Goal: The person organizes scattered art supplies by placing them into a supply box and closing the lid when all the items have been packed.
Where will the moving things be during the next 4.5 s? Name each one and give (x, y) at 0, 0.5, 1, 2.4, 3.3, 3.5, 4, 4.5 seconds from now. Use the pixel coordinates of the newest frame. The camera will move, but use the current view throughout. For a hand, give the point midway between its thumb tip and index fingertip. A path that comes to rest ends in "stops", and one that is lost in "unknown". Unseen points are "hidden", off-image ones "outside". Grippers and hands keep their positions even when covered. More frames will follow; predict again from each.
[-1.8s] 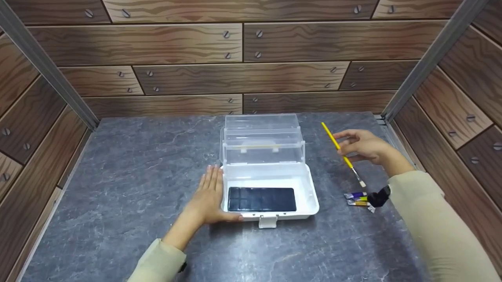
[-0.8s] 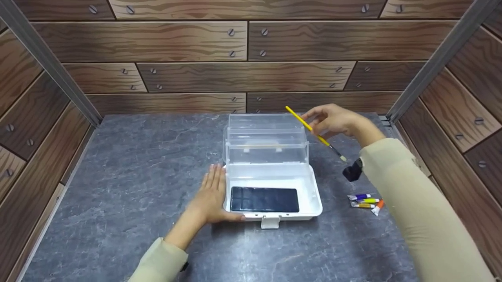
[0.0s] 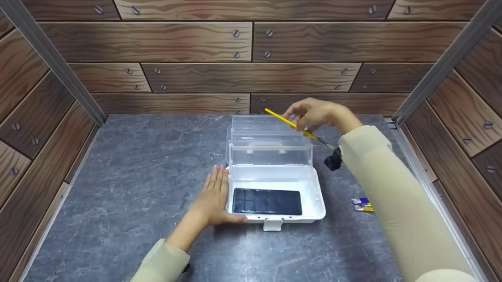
yellow paintbrush: (300, 129) (288, 125) (281, 124) (273, 133) (274, 138) (273, 139) (273, 145) (273, 145)
right hand: (297, 130) (285, 127) (278, 127) (273, 137) (275, 141) (274, 143) (274, 145) (279, 142)

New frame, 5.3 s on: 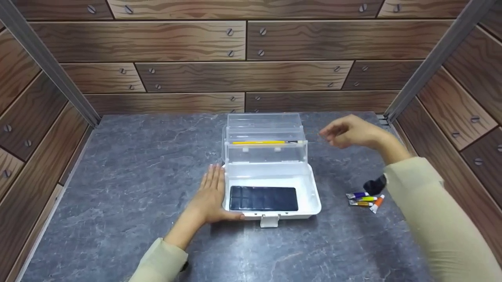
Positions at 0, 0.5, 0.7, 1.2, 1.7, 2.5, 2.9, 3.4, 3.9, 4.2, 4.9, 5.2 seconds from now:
orange paint tube: (378, 204) (378, 204) (378, 204) (378, 204) (378, 204) (378, 204) (379, 205) (379, 202) (364, 188) (350, 183) (327, 171) (317, 166)
right hand: (331, 144) (364, 168) (374, 181) (384, 198) (382, 199) (381, 200) (381, 203) (380, 200) (366, 186) (353, 180) (331, 169) (322, 165)

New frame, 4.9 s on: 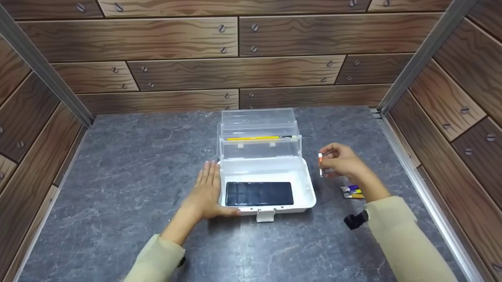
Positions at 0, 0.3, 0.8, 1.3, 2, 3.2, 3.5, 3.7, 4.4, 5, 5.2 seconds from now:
orange paint tube: (321, 164) (311, 160) (301, 157) (297, 156) (292, 159) stops
ochre paint tube: (355, 196) (355, 196) (355, 196) (355, 196) (355, 196) (355, 196) (355, 196) (355, 196) (355, 196) (340, 194) (344, 193)
purple paint tube: (351, 188) (351, 188) (351, 188) (351, 188) (351, 188) (351, 188) (351, 188) (351, 188) (347, 190) (334, 192) (335, 193)
lemon yellow paint tube: (356, 192) (356, 192) (356, 192) (356, 192) (356, 192) (356, 192) hidden hidden hidden hidden (346, 180)
right hand: (325, 163) (316, 159) (306, 156) (301, 155) (300, 156) (352, 165) (356, 176) (357, 182) (351, 190) (342, 187) (354, 186)

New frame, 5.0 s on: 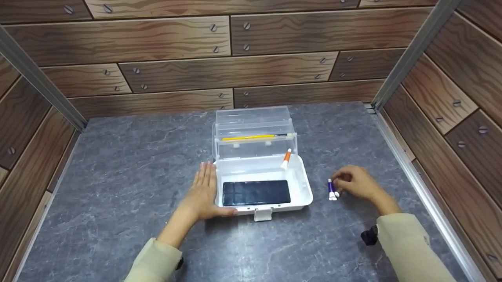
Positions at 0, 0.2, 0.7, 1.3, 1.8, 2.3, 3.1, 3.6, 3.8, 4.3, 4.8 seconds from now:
ochre paint tube: (336, 190) (341, 189) (340, 188) (344, 188) (341, 188) (334, 181) (321, 167) (314, 161) (309, 159) (293, 155) (283, 154)
right hand: (339, 183) (350, 181) (343, 183) (345, 187) (343, 186) (336, 179) (325, 166) (317, 160) (311, 157) (296, 154) (286, 152)

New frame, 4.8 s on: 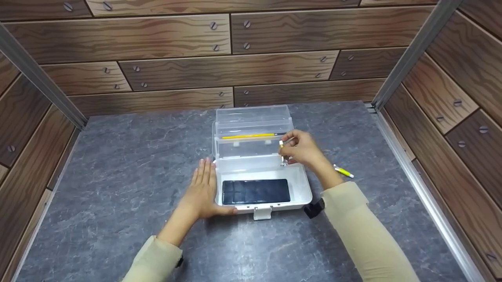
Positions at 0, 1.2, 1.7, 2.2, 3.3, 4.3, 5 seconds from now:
purple paint tube: (331, 188) (331, 188) (331, 188) (331, 188) (331, 189) (330, 187) (324, 173)
right hand: (286, 151) (284, 152) (311, 149) (337, 159) (335, 185) (332, 186) (328, 171)

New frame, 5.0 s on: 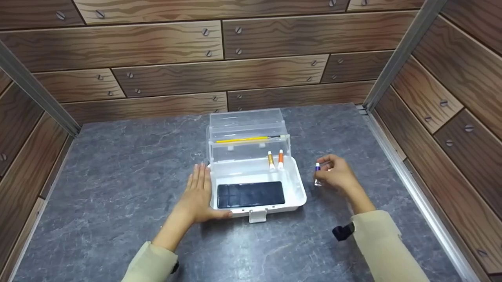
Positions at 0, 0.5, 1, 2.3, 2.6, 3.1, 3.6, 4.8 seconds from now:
purple paint tube: (318, 174) (308, 166) (295, 158) (268, 151) (266, 154) (262, 158) (261, 157) (259, 162)
right hand: (322, 172) (312, 164) (298, 157) (273, 152) (270, 155) (267, 158) (265, 158) (274, 155)

